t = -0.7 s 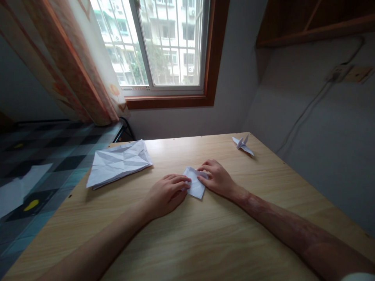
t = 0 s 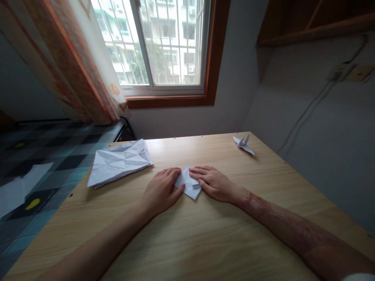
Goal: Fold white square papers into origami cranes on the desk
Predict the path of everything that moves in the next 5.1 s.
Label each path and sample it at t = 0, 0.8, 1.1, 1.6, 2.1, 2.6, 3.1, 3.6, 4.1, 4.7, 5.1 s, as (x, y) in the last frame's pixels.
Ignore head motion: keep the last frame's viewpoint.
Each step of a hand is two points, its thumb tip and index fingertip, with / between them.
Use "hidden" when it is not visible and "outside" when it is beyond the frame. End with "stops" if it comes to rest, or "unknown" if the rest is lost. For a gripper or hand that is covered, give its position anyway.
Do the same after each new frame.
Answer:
left hand: (184, 185)/(184, 177) (186, 188)/(190, 185) (185, 188)/(192, 178) (186, 188)/(192, 173) (184, 186)/(188, 181) (185, 187)/(191, 187) (190, 199)/(194, 188) (183, 185)/(187, 184) (190, 194)/(187, 183) (187, 180)/(186, 179) (190, 187)/(189, 176)
right hand: (198, 182)/(186, 175) (197, 181)/(187, 173) (199, 182)/(188, 175) (199, 187)/(185, 182) (199, 186)/(185, 174) (197, 183)/(189, 174) (198, 181)/(196, 176) (203, 185)/(192, 175) (198, 178)/(195, 179) (199, 178)/(194, 176) (197, 176)/(194, 169)

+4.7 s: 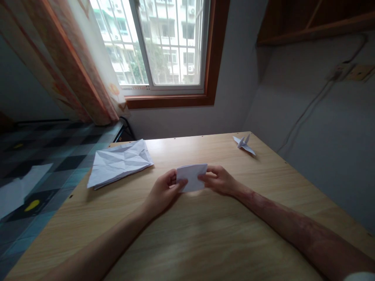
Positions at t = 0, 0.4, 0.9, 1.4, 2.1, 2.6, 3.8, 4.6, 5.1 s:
white folded origami paper: (192, 178) (192, 180) (191, 183) (194, 181) (192, 181) (191, 183) (188, 182) (190, 184) (192, 186)
left hand: (188, 181)/(187, 179) (190, 187)/(189, 176) (186, 186)/(187, 172) (190, 192)/(195, 182) (190, 192)/(192, 182) (190, 192)/(195, 179) (185, 185)/(184, 172) (184, 186)/(185, 173) (186, 186)/(191, 184)
right hand: (199, 178)/(195, 176) (198, 176)/(194, 169) (198, 178)/(195, 165) (199, 178)/(198, 166) (199, 177)/(201, 174) (197, 186)/(187, 181) (197, 182)/(186, 176) (197, 183)/(188, 176) (198, 185)/(190, 178)

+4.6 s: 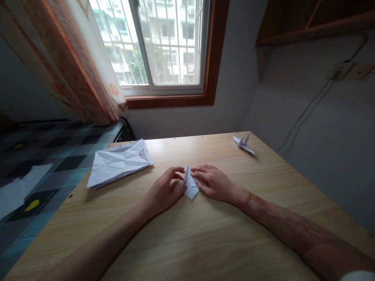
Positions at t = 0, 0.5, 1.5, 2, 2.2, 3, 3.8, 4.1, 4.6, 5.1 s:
left hand: (184, 186)/(185, 173) (185, 186)/(190, 184) (190, 196)/(196, 187) (191, 198)/(194, 190) (191, 197)/(193, 189) (187, 191)/(189, 193) (186, 190)/(191, 190) (186, 190)/(191, 190) (189, 202)/(201, 196) (192, 210)/(204, 193)
right hand: (196, 183)/(187, 176) (197, 184)/(189, 178) (197, 182)/(188, 169) (192, 191)/(187, 170) (194, 205)/(188, 172) (196, 191)/(196, 193) (195, 185)/(194, 188) (195, 184)/(193, 184) stops

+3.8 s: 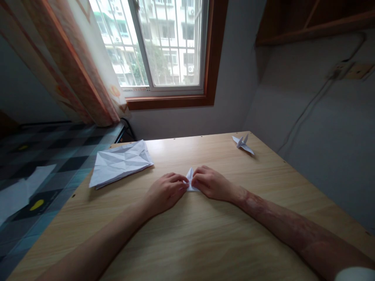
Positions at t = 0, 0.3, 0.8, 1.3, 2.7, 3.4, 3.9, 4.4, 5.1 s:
left hand: (186, 189)/(190, 190) (186, 189)/(190, 189) (188, 201)/(200, 196) (192, 209)/(203, 192) (184, 186)/(183, 184) (180, 185)/(179, 188) (180, 183)/(188, 182) (188, 197)/(183, 187) (186, 189)/(182, 184)
right hand: (195, 184)/(194, 188) (195, 184)/(192, 183) (195, 182)/(193, 182) (195, 182)/(193, 182) (193, 188)/(190, 179) (193, 187)/(195, 181) (195, 183)/(198, 186) (192, 192)/(188, 172) (195, 186)/(189, 176)

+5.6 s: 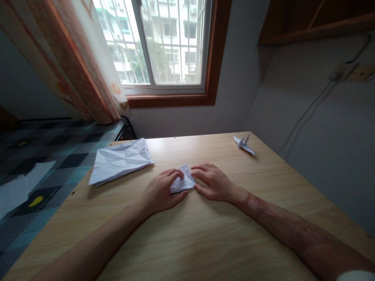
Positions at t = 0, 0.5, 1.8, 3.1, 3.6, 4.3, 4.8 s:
white folded origami paper: (184, 180) (182, 181) (176, 174) (176, 177) (176, 177) (181, 174) (181, 179)
left hand: (185, 191)/(185, 181) (183, 191)/(185, 181) (173, 170)/(167, 171) (179, 174)/(174, 174) (168, 164)/(168, 164) (174, 180)/(175, 171) (178, 176)/(176, 178)
right hand: (195, 188)/(190, 179) (195, 195)/(187, 187) (194, 207)/(180, 190) (195, 209)/(181, 196) (193, 205)/(185, 195) (194, 197)/(189, 192) (196, 192)/(189, 185)

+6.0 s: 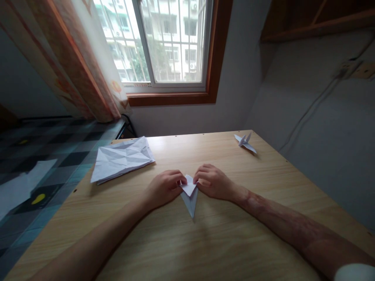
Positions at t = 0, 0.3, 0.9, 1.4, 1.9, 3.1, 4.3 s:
white folded origami paper: (189, 192) (189, 195) (189, 187) (190, 186) (190, 179) (192, 180) (193, 174)
left hand: (183, 186)/(185, 187) (183, 194)/(189, 192) (182, 179)/(182, 180) (186, 196)/(188, 183) (179, 178)/(180, 180) (187, 188)/(194, 177) (182, 183)/(186, 183)
right hand: (196, 183)/(195, 185) (198, 191)/(195, 191) (196, 182)/(199, 178) (200, 185)/(191, 181) (194, 196)/(190, 184) (198, 178)/(204, 184) (198, 179)/(194, 163)

